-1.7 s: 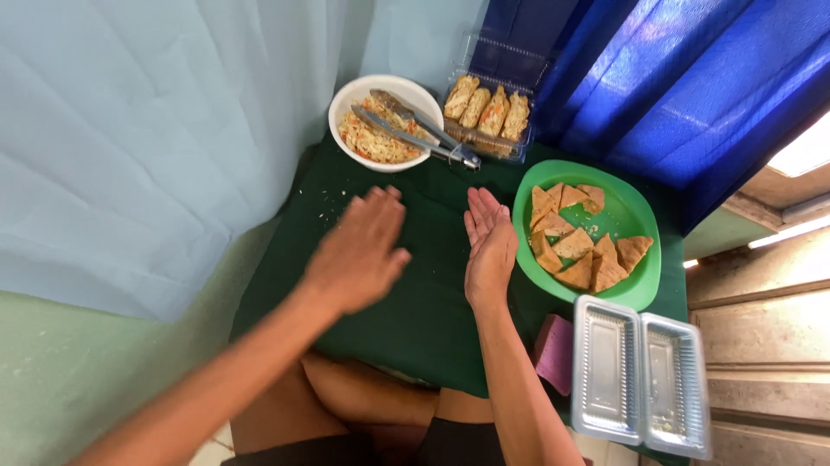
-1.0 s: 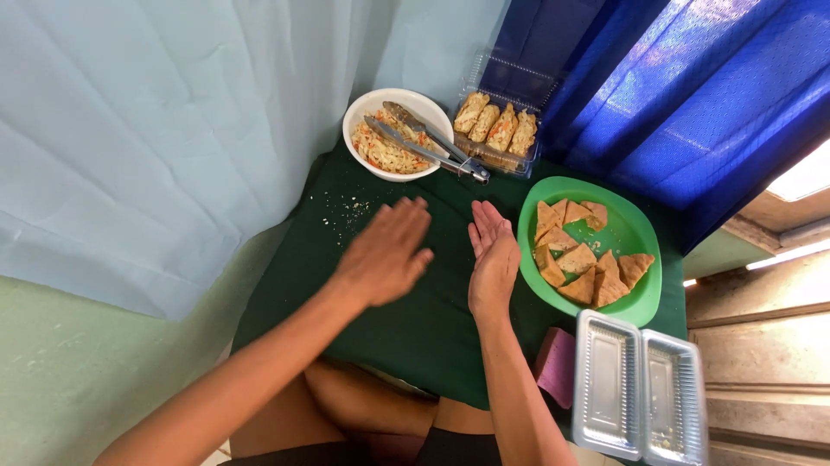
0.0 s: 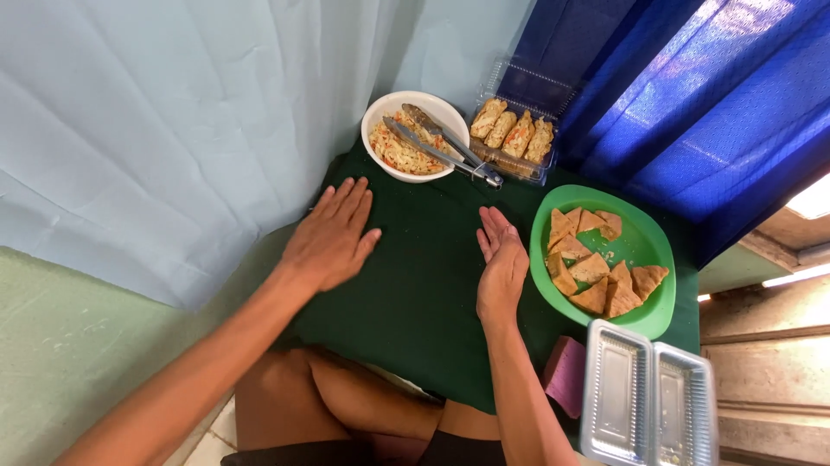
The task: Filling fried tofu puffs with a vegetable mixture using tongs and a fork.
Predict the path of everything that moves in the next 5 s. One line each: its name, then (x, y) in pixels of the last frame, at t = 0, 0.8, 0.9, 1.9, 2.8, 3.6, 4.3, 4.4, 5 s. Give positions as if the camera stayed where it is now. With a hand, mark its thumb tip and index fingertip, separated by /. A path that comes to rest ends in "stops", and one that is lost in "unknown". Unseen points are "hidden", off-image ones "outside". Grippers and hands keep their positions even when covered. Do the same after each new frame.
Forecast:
empty clear plastic clamshell container: (651, 403) (651, 403) (651, 403) (651, 403) (651, 403) (651, 403) (639, 417) (640, 421) (372, 249)
left hand: (376, 232)/(365, 195) (369, 214)/(351, 180) (395, 231)/(385, 194) (381, 263)/(381, 224) (346, 251)/(334, 215) (391, 251)/(405, 235) (597, 345)/(564, 352) (593, 343)/(564, 355) (319, 205)/(300, 186)
right hand: (513, 229)/(492, 207) (510, 229)/(485, 207) (508, 228)/(484, 207) (494, 231)/(470, 211) (359, 212)/(373, 192) (434, 256)/(426, 219) (676, 410)/(689, 403) (689, 419)/(687, 416) (433, 241)/(449, 215)

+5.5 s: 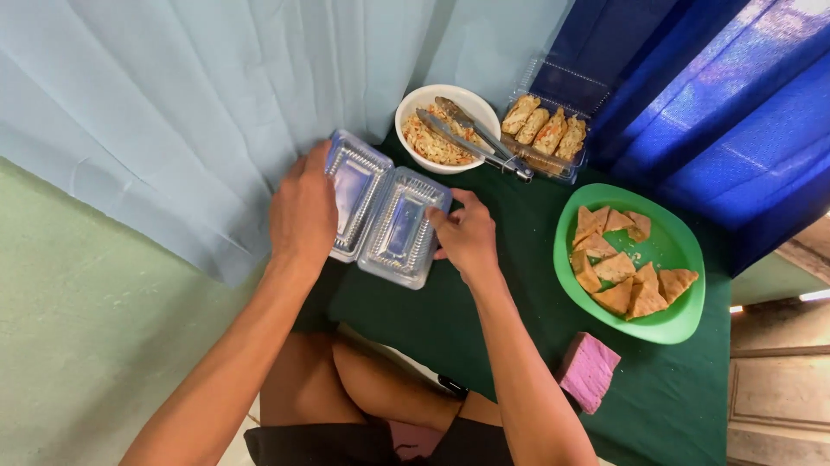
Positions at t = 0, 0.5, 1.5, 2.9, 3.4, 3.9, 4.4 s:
empty clear plastic clamshell container: (372, 215) (382, 212) (389, 230) (390, 222) stops
green plastic plate: (629, 263) (629, 263) (629, 263) (548, 251) (548, 264) (544, 272) (555, 263)
left hand: (325, 185)/(324, 147) (326, 172)/(324, 144) (409, 274)/(392, 239) (483, 224)/(477, 223) (487, 238)/(476, 212) (486, 245)/(476, 215) (492, 253)/(481, 227)
right hand: (436, 211)/(450, 198) (440, 215)/(461, 196) (450, 217)/(462, 209) (482, 284)/(493, 270) (545, 228)/(526, 221) (583, 138)/(568, 129) (605, 114)/(590, 101)

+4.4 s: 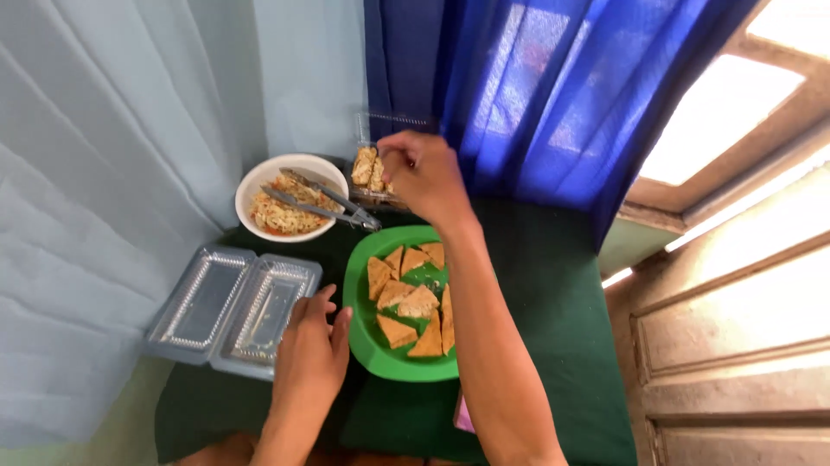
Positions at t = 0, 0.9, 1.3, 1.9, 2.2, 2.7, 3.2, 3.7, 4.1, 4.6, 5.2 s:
pink sponge: (464, 413) (464, 413) (463, 409) (460, 447) (460, 447) (460, 447) (460, 447) hidden hidden hidden hidden
metal tongs: (323, 202) (323, 202) (323, 202) (323, 202) (323, 202) (323, 202) (323, 202) (314, 206) (286, 193) (294, 197) (284, 197)
left hand: (346, 317)/(332, 293) (466, 431)/(439, 395) (465, 436)/(434, 405) (366, 370)/(337, 350) (382, 374)/(353, 338) (356, 370)/(332, 350) (280, 279)/(278, 273) (244, 206)/(239, 182) (244, 213)/(242, 190) (220, 225)/(223, 197) (225, 223)/(224, 214)
right hand: (394, 160)/(378, 151) (466, 355)/(456, 347) (456, 368)/(454, 360) (473, 272)/(479, 249) (469, 257)/(475, 239) (391, 195)/(394, 186) (356, 202)/(347, 197) (341, 224)/(342, 209) (284, 198)/(291, 178) (285, 201)/(298, 186) (279, 208)/(280, 189)

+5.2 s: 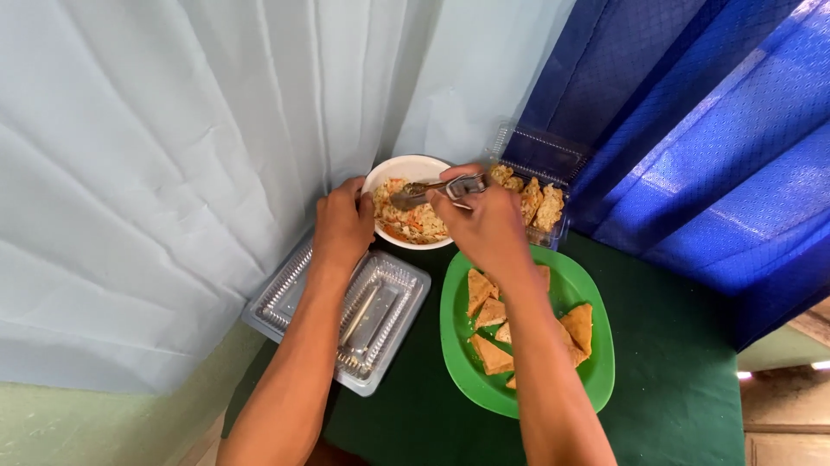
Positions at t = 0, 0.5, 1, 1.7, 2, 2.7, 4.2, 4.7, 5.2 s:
metal tongs: (440, 190) (471, 185) (458, 184) (478, 187) (448, 195) (441, 199) (460, 189) (450, 197) (468, 184)
right hand: (435, 201)/(443, 183) (461, 196)/(478, 182) (454, 190)/(461, 177) (472, 184)/(495, 199) (453, 187)/(454, 192) (440, 209)/(445, 193) (454, 195)/(464, 198) (448, 204)/(453, 192) (464, 193)/(472, 176)

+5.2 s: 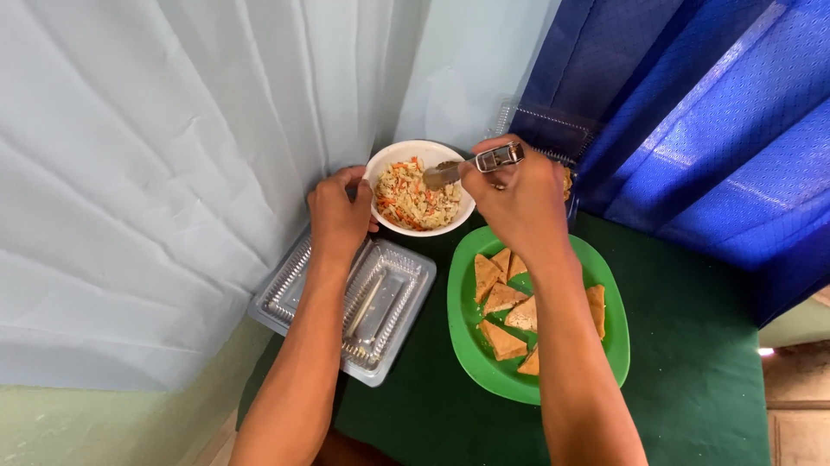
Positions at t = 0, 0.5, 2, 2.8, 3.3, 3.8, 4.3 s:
metal tongs: (471, 166) (472, 184) (490, 161) (462, 194) (447, 177) (470, 162) (476, 176)
right hand: (467, 176)/(475, 159) (471, 189)/(477, 178) (486, 173)/(506, 152) (470, 201)/(471, 178) (453, 190)/(458, 171) (476, 174)/(485, 153) (483, 174)/(494, 169)

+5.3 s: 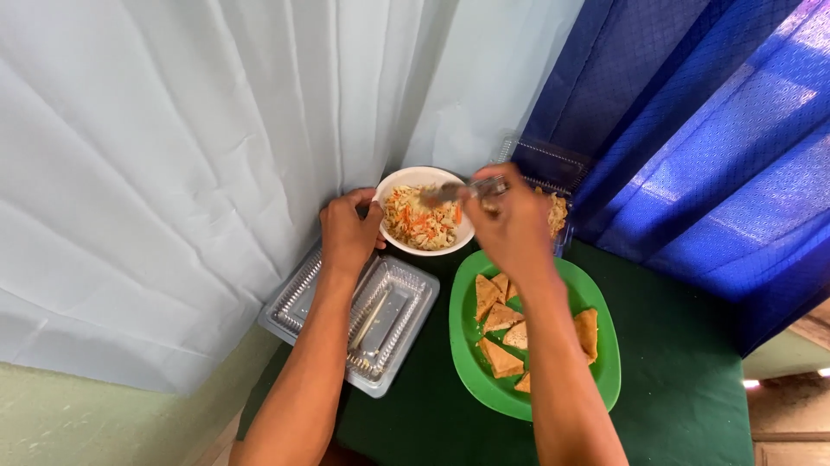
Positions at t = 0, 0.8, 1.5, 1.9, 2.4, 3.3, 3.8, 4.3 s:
metal tongs: (464, 192) (477, 192) (484, 186) (452, 195) (506, 205) (514, 212) (506, 211) (466, 201)
triangular fried tofu puff: (516, 335) (516, 335) (516, 335) (516, 335) (516, 335) (529, 338) (496, 301) (377, 231)
left hand: (374, 207)/(374, 197) (371, 207)/(372, 197) (372, 206)/(373, 197) (372, 207)/(371, 197) (376, 195)/(376, 197) (512, 328)/(497, 325) (471, 310)/(467, 298) (365, 219)/(374, 206)
right hand: (463, 195)/(474, 183) (482, 193)/(490, 183) (496, 181)/(497, 180) (466, 205)/(461, 182) (521, 205)/(518, 187) (536, 207)/(539, 189) (525, 206)/(531, 187) (460, 201)/(471, 180)

